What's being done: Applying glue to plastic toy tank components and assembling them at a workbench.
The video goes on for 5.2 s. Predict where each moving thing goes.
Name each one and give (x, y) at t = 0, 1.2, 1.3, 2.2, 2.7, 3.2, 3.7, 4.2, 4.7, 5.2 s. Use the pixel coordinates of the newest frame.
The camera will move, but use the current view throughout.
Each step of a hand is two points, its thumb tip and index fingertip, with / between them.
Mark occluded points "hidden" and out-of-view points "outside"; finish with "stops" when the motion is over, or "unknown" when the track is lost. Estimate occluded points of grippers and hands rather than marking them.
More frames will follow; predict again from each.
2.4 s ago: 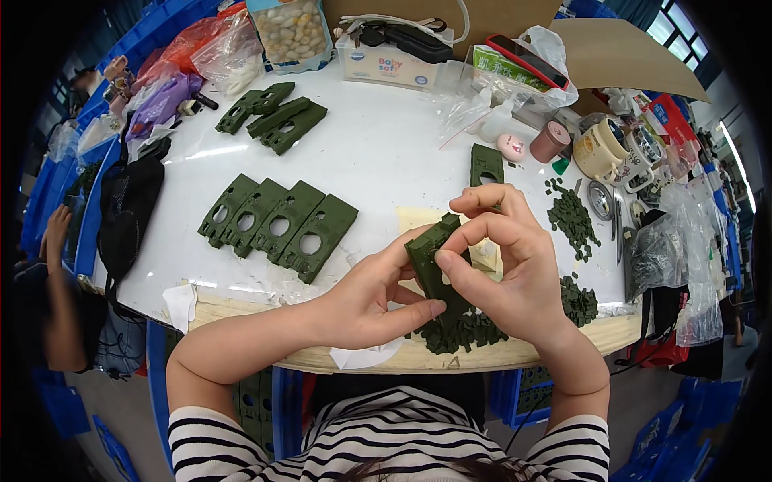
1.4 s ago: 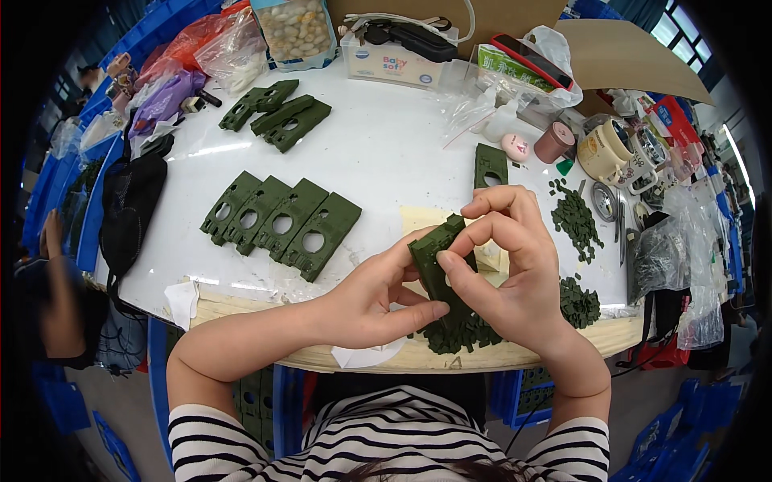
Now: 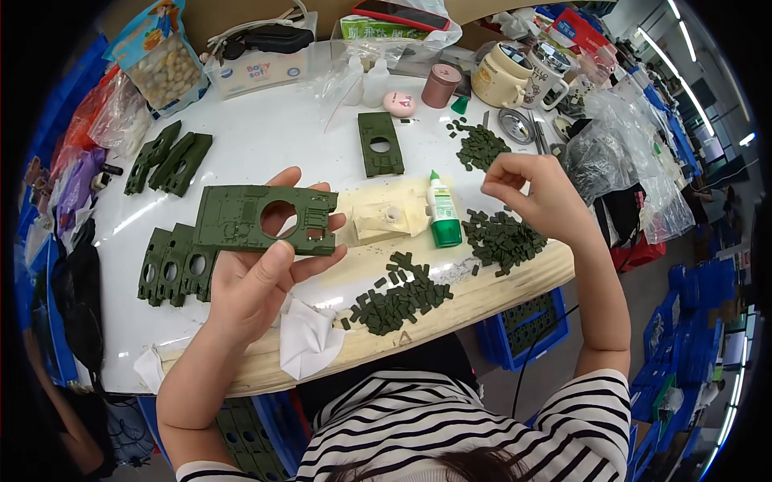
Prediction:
green toy tank hull: (265, 219) (283, 205) (275, 203) (258, 191) (260, 191) (265, 192) (277, 199) stops
small green plastic hatch piece: hidden (489, 187) (475, 177) (348, 189) (357, 181) (349, 190) (331, 233) stops
left hand: (288, 237)/(293, 174) (299, 230)/(297, 164) (288, 226)/(286, 161) (273, 211)/(264, 154) (272, 206)/(262, 152) (282, 216)/(267, 153) (298, 224)/(280, 164) (304, 227)/(284, 166) stops
right hand: (488, 190)/(492, 187) (495, 194)/(496, 190) (483, 181)/(479, 174) (356, 197)/(342, 178) (368, 170)/(356, 161) (359, 193)/(355, 188) (347, 234)/(345, 225) (344, 242)/(345, 230) stops

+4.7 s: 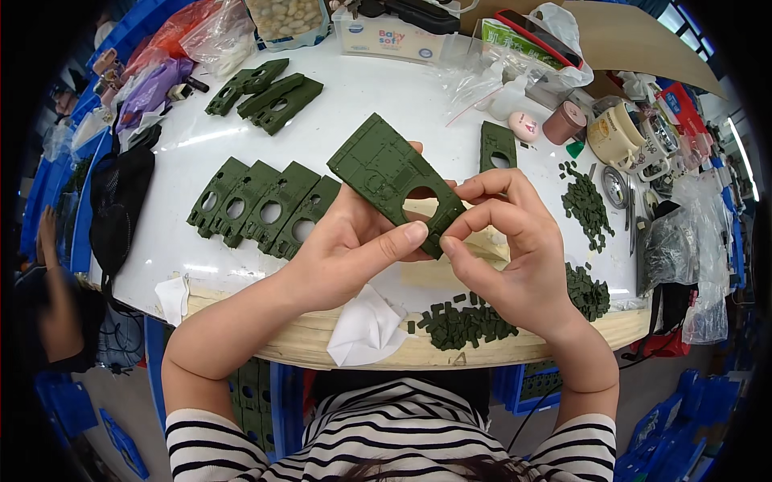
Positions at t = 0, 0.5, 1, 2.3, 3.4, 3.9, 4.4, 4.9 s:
green toy tank hull: (397, 184) (397, 185) (397, 185) (384, 179) (385, 175) (368, 120) (397, 114) (403, 123)
small green plastic hatch piece: (438, 240) (438, 238) (439, 239) (436, 223) (436, 221) hidden hidden hidden
left hand: (422, 223)/(410, 144) (423, 224)/(409, 146) (420, 222)/(409, 147) (415, 224)/(394, 133) (408, 210)/(399, 136) (364, 122)/(378, 122) (397, 119)/(390, 118) (390, 113)/(374, 111)
right hand: (450, 248)/(457, 236) (451, 247)/(458, 235) (453, 247)/(461, 234) (450, 241)/(460, 223) (447, 247)/(460, 222) (515, 179)/(526, 181) (514, 171)/(525, 176) (514, 164)/(524, 170)

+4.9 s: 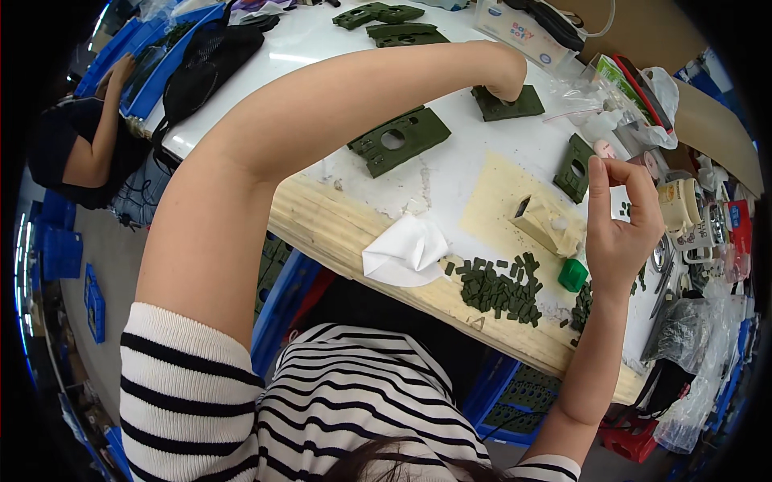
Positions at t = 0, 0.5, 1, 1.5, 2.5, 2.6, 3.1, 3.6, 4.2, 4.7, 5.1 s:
green toy tank hull: (401, 140) (420, 133) (485, 190) (539, 142) (506, 138) (505, 135) (509, 137) (510, 143) (515, 158) (516, 162) (518, 165)
small green plastic hatch cover: hidden hidden hidden hidden hidden (650, 195) (599, 171) (585, 169) (573, 172) (564, 179) (556, 176)
left hand: (499, 91)/(486, 83) (416, 160)/(403, 136) (438, 214)/(442, 192) (532, 178)/(539, 104) (511, 154)/(519, 114) (509, 155)/(517, 113) (514, 163)/(519, 110) (517, 163)/(524, 114) (517, 199)/(531, 128) (513, 211)/(531, 132) (515, 213)/(537, 136)
right hand: (595, 162)/(601, 172) (617, 161)/(619, 169) (499, 238)/(528, 161) (540, 207)/(585, 151) (639, 213)/(639, 210) (651, 205)/(652, 201) (611, 174)/(599, 173) (598, 175)/(586, 165) (585, 178)/(577, 165) (571, 191)/(570, 181) (563, 190)/(560, 184)

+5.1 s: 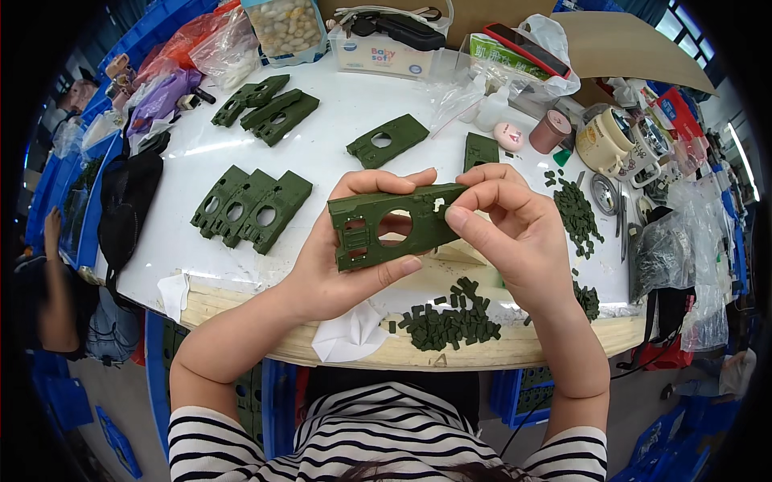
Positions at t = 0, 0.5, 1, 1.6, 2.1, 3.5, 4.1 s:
green toy tank hull: (399, 223) (401, 228) (400, 230) (400, 232) (384, 198) (391, 195) (419, 253)
left hand: (417, 266)/(408, 182) (419, 268)/(412, 186) (420, 270)/(413, 193) (418, 271)/(413, 194) (408, 237)/(389, 147) (390, 218)/(397, 143) (414, 271)/(439, 203)
right hand: (457, 221)/(454, 213) (455, 221)/(453, 213) (455, 219)/(453, 215) (454, 220)/(458, 218) (479, 194)/(498, 194) (494, 203)/(482, 178) (483, 200)/(472, 193)

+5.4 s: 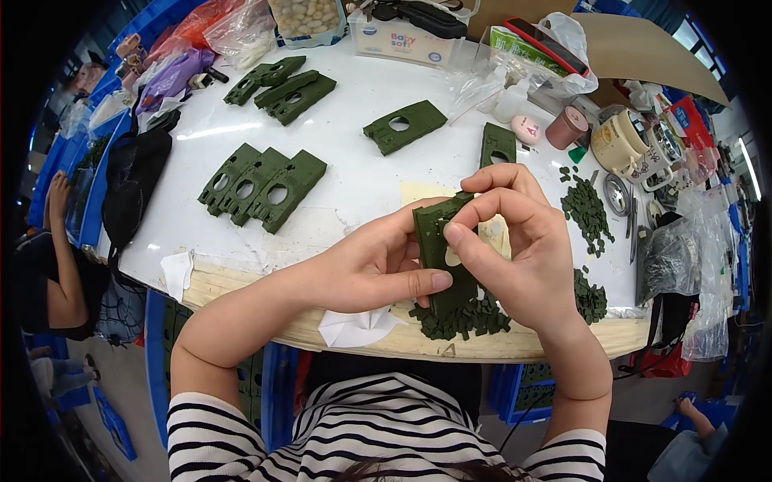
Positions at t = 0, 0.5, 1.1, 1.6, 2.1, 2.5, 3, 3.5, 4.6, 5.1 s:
green toy tank hull: (444, 255) (443, 255) (445, 255) (446, 261) (447, 268) (447, 276) (444, 278) (408, 276) (401, 179) (393, 157)
left hand: (445, 281)/(466, 219) (448, 280)/(467, 214) (448, 281)/(467, 213) (442, 278)/(465, 222) (442, 282)/(466, 246) (440, 292)/(465, 254) (436, 292)/(464, 259) (397, 200)/(430, 229) (409, 193)/(424, 133) (393, 166)/(412, 119)
right hand: (455, 237)/(461, 229) (454, 238)/(460, 231) (456, 237)/(463, 232) (459, 232)/(481, 219) (459, 242)/(473, 209) (461, 245)/(474, 213) (457, 254)/(463, 209) (462, 300)/(461, 211) (585, 266)/(588, 265) (524, 178)/(527, 164)

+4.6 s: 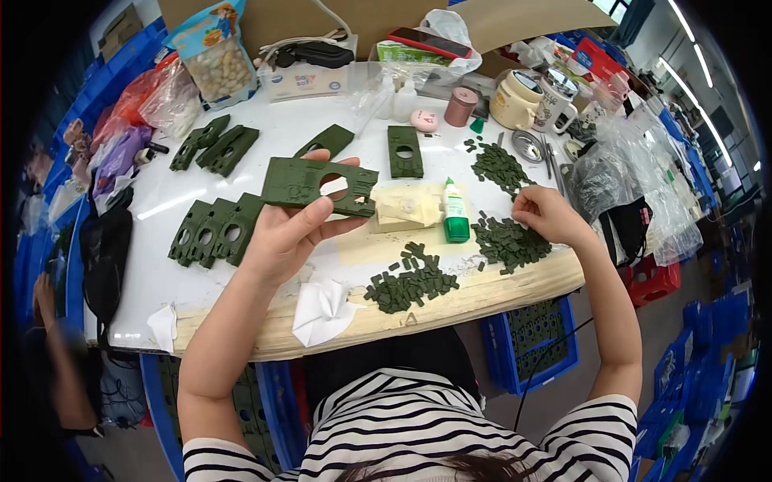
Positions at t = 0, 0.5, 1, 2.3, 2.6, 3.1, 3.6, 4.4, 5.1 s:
green toy tank hull: (320, 187) (310, 173) hidden (320, 184) (319, 185) (321, 184) (314, 180) (311, 178) (309, 174)
small green plastic hatch piece: hidden (392, 146) (386, 173) (365, 215) (364, 214) (364, 213) (353, 205) (350, 202) (343, 200)
left hand: (325, 194)/(330, 149) (309, 177)/(318, 141) unknown
right hand: (518, 216)/(521, 214) (407, 151)/(407, 141) (394, 174)/(387, 169) (378, 217)/(380, 210) (377, 217)/(381, 207) (376, 217)/(382, 208) (382, 196)/(384, 183) (374, 221)/(367, 198) (389, 190)/(406, 163)

